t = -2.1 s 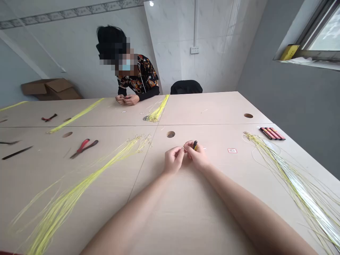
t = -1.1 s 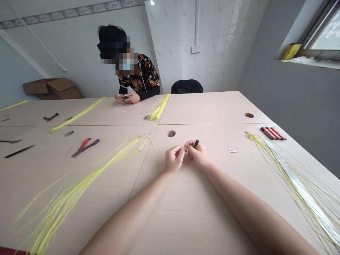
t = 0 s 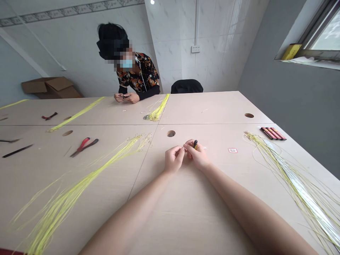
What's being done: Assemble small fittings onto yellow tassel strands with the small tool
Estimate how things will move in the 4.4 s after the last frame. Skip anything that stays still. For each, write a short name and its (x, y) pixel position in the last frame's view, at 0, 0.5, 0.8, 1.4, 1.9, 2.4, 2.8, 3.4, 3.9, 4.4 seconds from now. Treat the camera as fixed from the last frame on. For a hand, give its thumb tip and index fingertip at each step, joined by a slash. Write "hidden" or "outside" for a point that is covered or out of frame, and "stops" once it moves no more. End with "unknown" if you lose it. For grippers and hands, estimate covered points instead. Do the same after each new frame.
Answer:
small black and yellow tool: (195, 144) (196, 144) (195, 144) (198, 142) (193, 147) (186, 149) (188, 153) (189, 156) (189, 152) (188, 152)
left hand: (184, 148)/(186, 155) (184, 148)/(186, 155) (184, 148)/(186, 156) (183, 146)/(185, 153) (181, 145)/(186, 148) (182, 145)/(186, 149) (183, 146)/(185, 154) (184, 146)/(185, 158) (183, 146)/(186, 154) (183, 146)/(186, 153)
right hand: (185, 145)/(187, 147) (185, 145)/(187, 148) (185, 144)/(186, 148) (188, 142)/(189, 146) (179, 150)/(190, 155) (179, 153)/(184, 157) (185, 147)/(187, 158) (184, 151)/(189, 161) stops

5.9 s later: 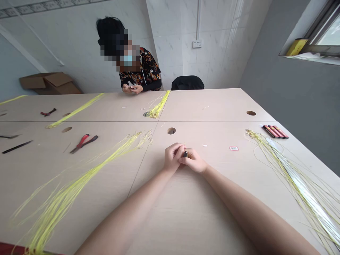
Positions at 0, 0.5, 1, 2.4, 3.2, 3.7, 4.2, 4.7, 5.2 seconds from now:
left hand: (184, 146)/(186, 152) (183, 145)/(185, 152) (180, 143)/(178, 152) (180, 142)/(179, 151) (180, 143)/(179, 152) (181, 142)/(181, 152) (181, 142)/(181, 152) (181, 142)/(181, 151) (181, 142)/(182, 149)
right hand: (180, 160)/(184, 163) (183, 161)/(184, 162) (178, 150)/(183, 156) (184, 153)/(183, 154) (184, 147)/(182, 154) (187, 140)/(183, 156) (186, 140)/(184, 154) (184, 142)/(184, 153) (181, 153)/(187, 154)

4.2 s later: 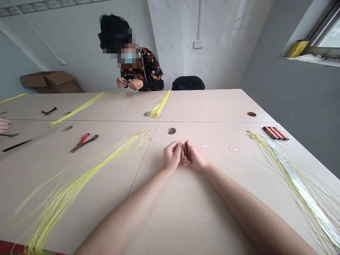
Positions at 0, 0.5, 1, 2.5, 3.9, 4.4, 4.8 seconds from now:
left hand: (182, 143)/(181, 152) (181, 142)/(182, 151) (181, 142)/(183, 149) (184, 145)/(185, 156) (185, 144)/(188, 152) (185, 145)/(187, 157) (185, 145)/(187, 155)
right hand: (187, 140)/(184, 154) (184, 142)/(184, 154) (182, 153)/(187, 154) (184, 146)/(189, 156) (185, 150)/(189, 158) (183, 149)/(189, 160) (184, 146)/(189, 155)

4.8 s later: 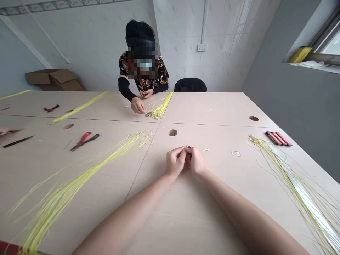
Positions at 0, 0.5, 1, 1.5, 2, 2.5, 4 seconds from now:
small black and yellow tool: (190, 154) (189, 153) (188, 153) (187, 150) (196, 147) (197, 148) (208, 140)
left hand: (187, 148)/(188, 158) (185, 149)/(185, 160) (185, 149)/(188, 158) (184, 147)/(186, 155) (182, 147)/(184, 154) (185, 149)/(186, 156) (185, 153)/(187, 148)
right hand: (186, 149)/(191, 158) (185, 148)/(190, 159) (184, 149)/(191, 158) (183, 149)/(188, 159) (187, 147)/(188, 151) (187, 146)/(187, 149) (198, 137)/(200, 139)

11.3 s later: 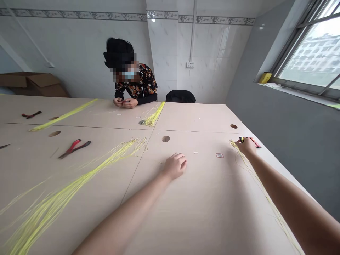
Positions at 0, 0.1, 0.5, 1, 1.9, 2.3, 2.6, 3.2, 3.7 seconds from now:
small black and yellow tool: (242, 140) (236, 140) (206, 146) (202, 148) (207, 145) (202, 146) (195, 148) (197, 149) (196, 152)
left hand: (185, 162)/(186, 165) (185, 163)/(186, 166) (187, 166)/(187, 171) (180, 153)/(181, 154) (171, 151)/(171, 153) (182, 155)/(182, 156) (184, 158)/(184, 160) (184, 156)/(184, 158) (183, 155)/(183, 156)
right hand: (236, 143)/(237, 144) (230, 142)/(232, 143) (199, 145)/(202, 148) (194, 150)/(200, 154) (200, 144)/(204, 148) (194, 147)/(196, 150) (191, 151)/(192, 153) (191, 151)/(191, 153) (189, 157)/(188, 156)

